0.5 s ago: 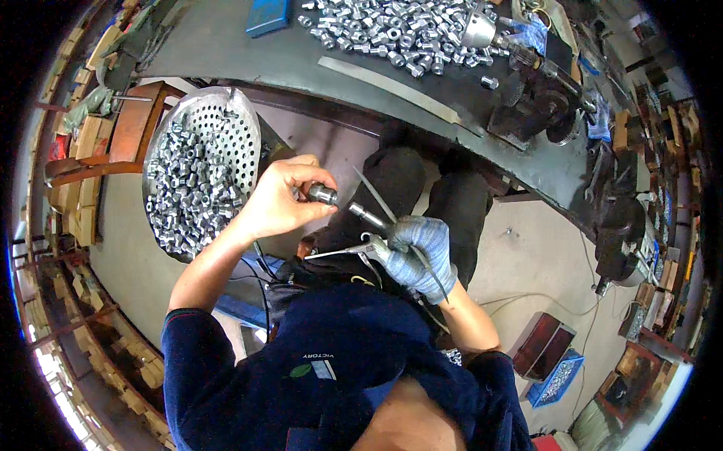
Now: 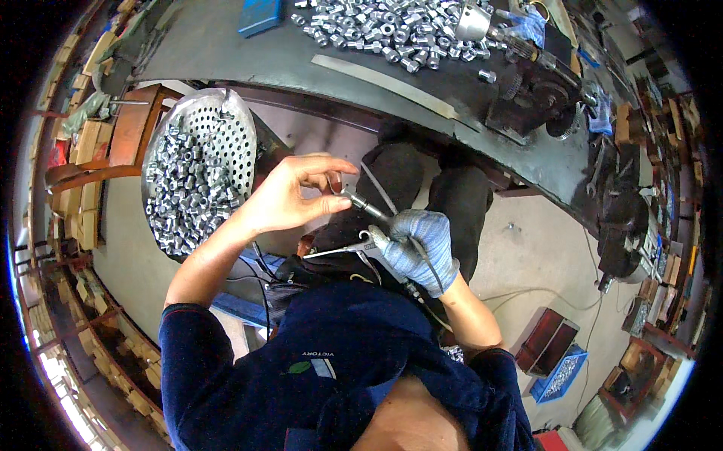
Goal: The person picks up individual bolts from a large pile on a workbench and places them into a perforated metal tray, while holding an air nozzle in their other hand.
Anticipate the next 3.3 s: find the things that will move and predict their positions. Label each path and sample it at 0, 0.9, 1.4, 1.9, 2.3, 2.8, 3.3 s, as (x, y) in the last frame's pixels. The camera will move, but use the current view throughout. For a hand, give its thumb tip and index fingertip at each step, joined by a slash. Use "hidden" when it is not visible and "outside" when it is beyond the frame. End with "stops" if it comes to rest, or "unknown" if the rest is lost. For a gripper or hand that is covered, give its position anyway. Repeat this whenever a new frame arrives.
silver hex bolt fitting: (339, 187) (347, 185) outside hidden hidden hidden hidden
silver hex bolt fitting: hidden hidden hidden hidden (221, 167) (294, 188) (333, 203)
cylindrical metal plug gauge: (372, 211) (345, 216) (400, 223) (398, 226) (398, 225) (369, 226) (362, 219)
long thin metal file: (402, 224) (385, 234) (411, 216) (404, 219) (408, 222) (390, 227) (390, 227)
left hand: (345, 211)/(352, 185) (345, 190)/(352, 174) (395, 3)/outside (214, 149)/(221, 138) (226, 168)/(219, 167) (286, 172)/(299, 173) (333, 190)/(339, 198)
right hand: (368, 234)/(398, 244) (345, 237)/(369, 246) (395, 242)/(411, 251) (392, 239)/(409, 251) (390, 243)/(410, 255) (368, 247)/(396, 258) (358, 244)/(388, 252)

